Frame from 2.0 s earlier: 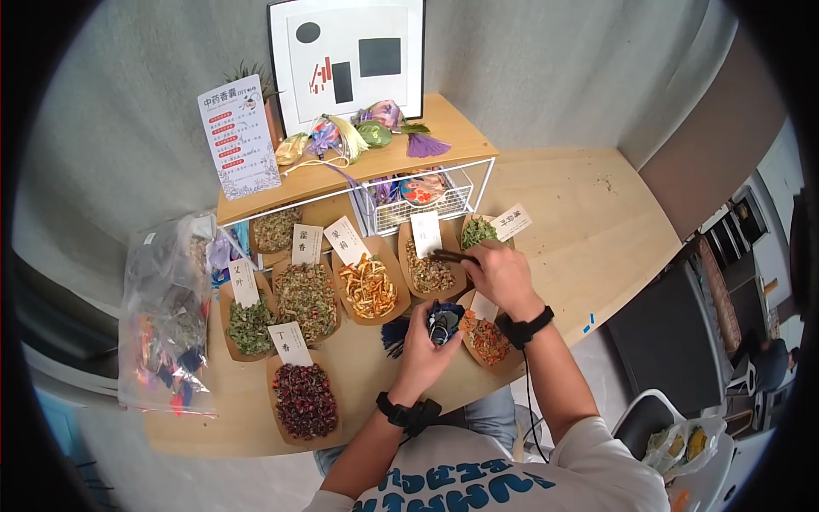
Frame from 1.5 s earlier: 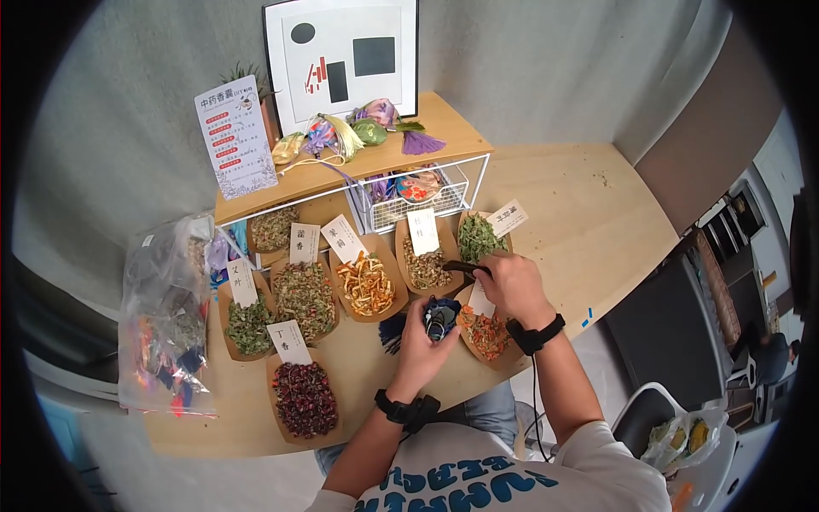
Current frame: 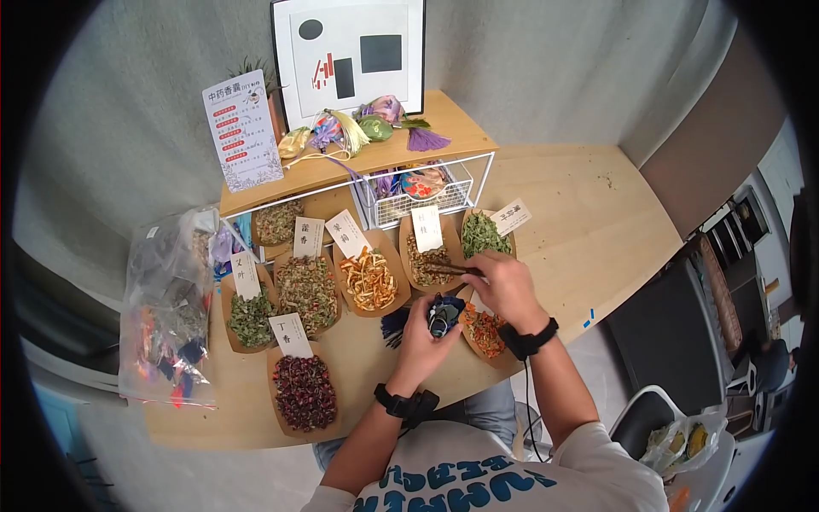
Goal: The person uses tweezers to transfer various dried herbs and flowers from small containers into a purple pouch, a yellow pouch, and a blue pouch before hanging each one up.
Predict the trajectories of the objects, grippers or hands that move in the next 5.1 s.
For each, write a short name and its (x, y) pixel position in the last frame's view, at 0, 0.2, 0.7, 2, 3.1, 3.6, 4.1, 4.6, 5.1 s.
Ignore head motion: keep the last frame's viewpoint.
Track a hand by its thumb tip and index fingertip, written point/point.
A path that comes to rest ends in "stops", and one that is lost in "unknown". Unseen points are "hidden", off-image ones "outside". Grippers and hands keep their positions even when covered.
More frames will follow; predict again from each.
dark wooden tweezers: (456, 270) (447, 271) (452, 271) (468, 265) (459, 265) (451, 273) (453, 270) (475, 296) (439, 261)
right hand: (467, 278)/(471, 268) (460, 278)/(465, 270) (463, 277)/(473, 275) (479, 274)/(483, 267) (469, 270)/(477, 269) (460, 279)/(468, 275) (465, 276)/(471, 272) (490, 303)/(496, 291) (452, 266)/(456, 259)

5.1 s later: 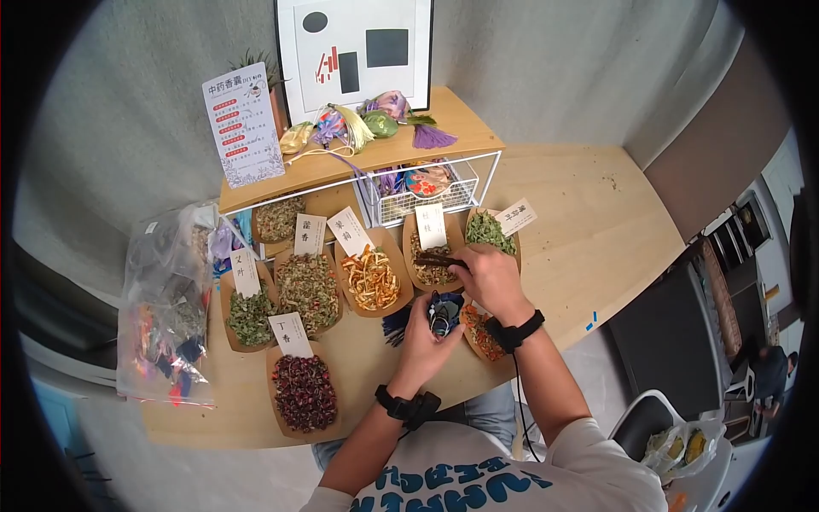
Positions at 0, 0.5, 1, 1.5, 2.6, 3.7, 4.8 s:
dark wooden tweezers: (443, 261) (469, 272) (470, 267) (458, 273) (477, 274) (483, 291) (470, 267)
right hand: (456, 266)/(461, 260) (481, 281)/(488, 277) (481, 278)/(484, 269) (469, 281)/(478, 277) (490, 283)/(494, 273) (496, 299)/(500, 288) (484, 275)/(486, 271)

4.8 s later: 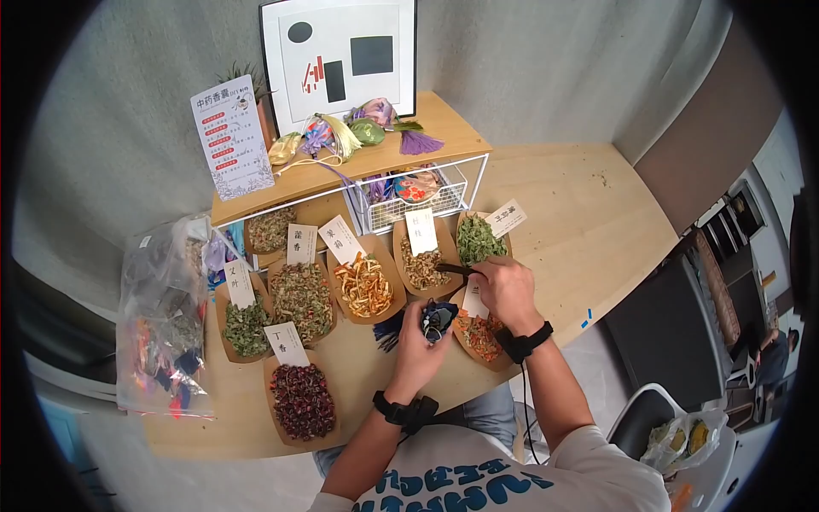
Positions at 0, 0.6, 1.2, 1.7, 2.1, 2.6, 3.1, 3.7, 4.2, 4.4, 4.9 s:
dark wooden tweezers: (462, 270) (486, 298) (453, 270) (448, 274) (443, 273) (467, 269) (473, 263) (495, 316) (465, 308) (487, 315) (470, 325)
blue drawstring pouch with tassel: (436, 321) (431, 323) (439, 324) (438, 324) (437, 323) (434, 319) (430, 319) (409, 328) (393, 357) (400, 360) (407, 364)
paper tray of orange-red dried petals: (480, 337) (480, 337) (480, 337) (480, 337) (480, 337) (480, 337) (480, 337) (480, 337) (503, 335) (501, 345) (500, 325)
left hand: (450, 327)/(432, 304) (446, 327)/(428, 304) (455, 332)/(433, 307) (453, 332)/(432, 306) (450, 331)/(431, 304) (448, 327)/(426, 303) (446, 325)/(425, 303) (434, 334)/(422, 311) (415, 363)/(394, 342) (420, 365)/(400, 343) (423, 370)/(408, 348)
right hand: (476, 278)/(478, 273) (491, 311)/(492, 297) (466, 277)/(468, 273) (459, 281)/(463, 277) (456, 279)/(463, 279) (483, 277)/(486, 269) (484, 272)/(490, 266) (506, 330)/(504, 330) (479, 326)/(481, 334) (497, 324)/(499, 323) (479, 336)/(490, 334)

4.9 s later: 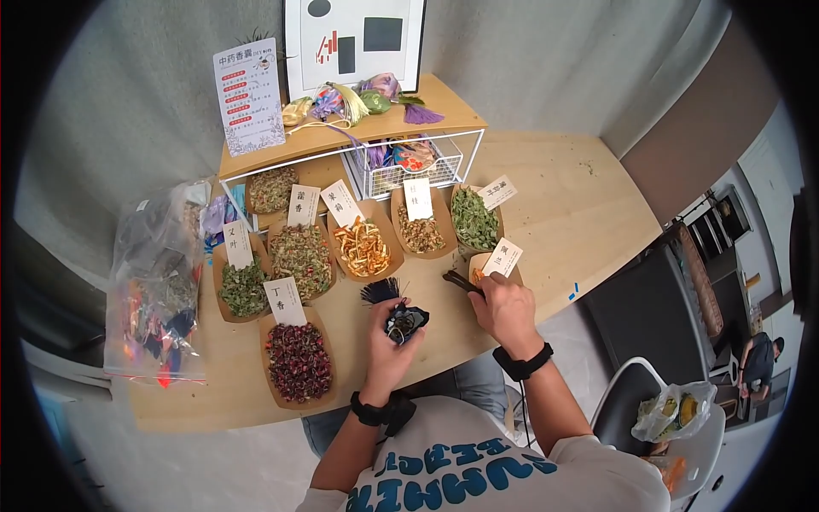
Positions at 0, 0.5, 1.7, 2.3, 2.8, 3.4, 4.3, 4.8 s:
dark wooden tweezers: (466, 284) (470, 282) (486, 273) (451, 221) (451, 226) (453, 231) (448, 227) (445, 230)
blue drawstring pouch with tassel: (404, 323) (405, 322) (403, 325) (413, 305) (422, 291) (423, 286) (427, 284) (435, 275)
paper tray of orange-red dried petals: (494, 284) (490, 296) (476, 298) stops
left hand: (420, 328)/(405, 306) (425, 331)/(403, 302) (425, 331)/(405, 307) (434, 312)/(411, 288) (441, 298)/(421, 277) (443, 292)/(420, 270) (443, 292)/(422, 267) (451, 279)/(430, 258)
right hand: (474, 295)/(485, 294) (486, 294)/(491, 289) (494, 284)/(499, 281) (464, 225)/(471, 221) (463, 230)/(470, 225) (466, 235)/(472, 231) (459, 235)/(461, 227) (457, 237)/(460, 231)

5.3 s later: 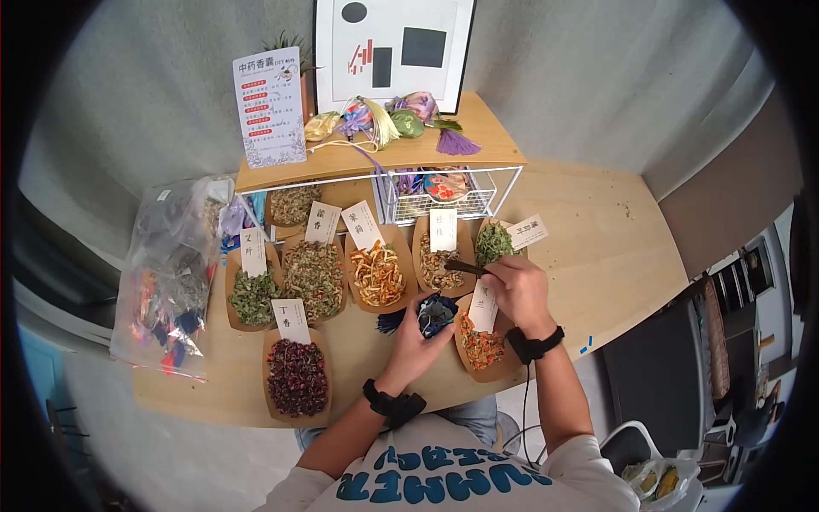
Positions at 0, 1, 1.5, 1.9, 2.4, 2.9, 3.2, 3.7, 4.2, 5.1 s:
dark wooden tweezers: (473, 269) (465, 261) (477, 257) (484, 272) (464, 283) (473, 270) (492, 285) (466, 268) (473, 268) (481, 280)
right hand: (488, 278)/(492, 275) (478, 271)/(483, 265) (486, 266)/(491, 262) (493, 279)/(503, 281) (472, 289)/(482, 289) (487, 281)/(491, 279) (505, 297)/(510, 287) (478, 278)/(484, 272) (483, 275)/(487, 272) (494, 289)/(498, 280)

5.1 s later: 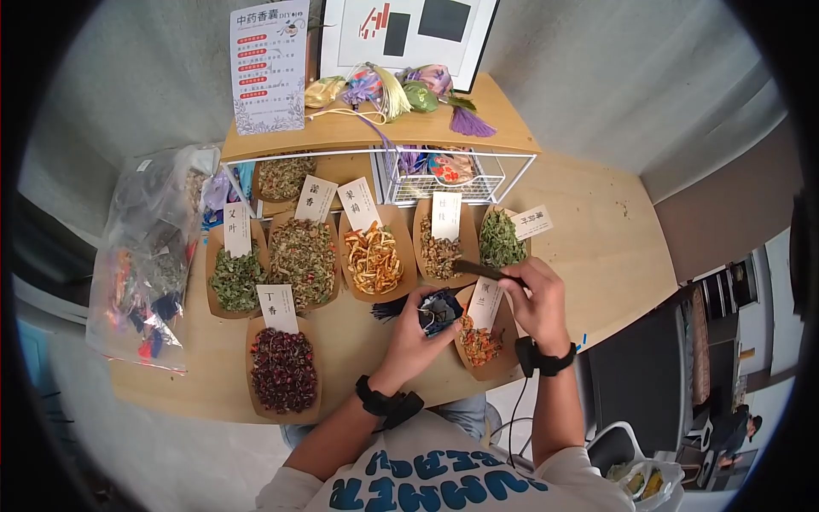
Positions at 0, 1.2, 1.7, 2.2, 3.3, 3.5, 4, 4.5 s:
dark wooden tweezers: (489, 273) (469, 256) (488, 307) (456, 355) (495, 364) (509, 360) (585, 4) (481, 89)
blue drawstring pouch with tassel: (438, 312) (440, 315) (439, 314) (413, 385) (380, 404) (379, 403) (561, 118) (443, 85)
left hand: (460, 326)/(440, 293) (460, 327)/(443, 298) (461, 326)/(441, 290) (433, 399)/(427, 368) (277, 405)/(281, 413) (270, 399)/(271, 406) (240, 404)/(233, 390) (225, 398)/(220, 392)
right hand: (502, 283)/(507, 274) (483, 265)/(490, 265) (503, 321)/(507, 309) (430, 377)/(436, 361) (465, 383)/(469, 366) (474, 380)/(481, 366) (572, 22)/(565, 21) (471, 104)/(480, 106)

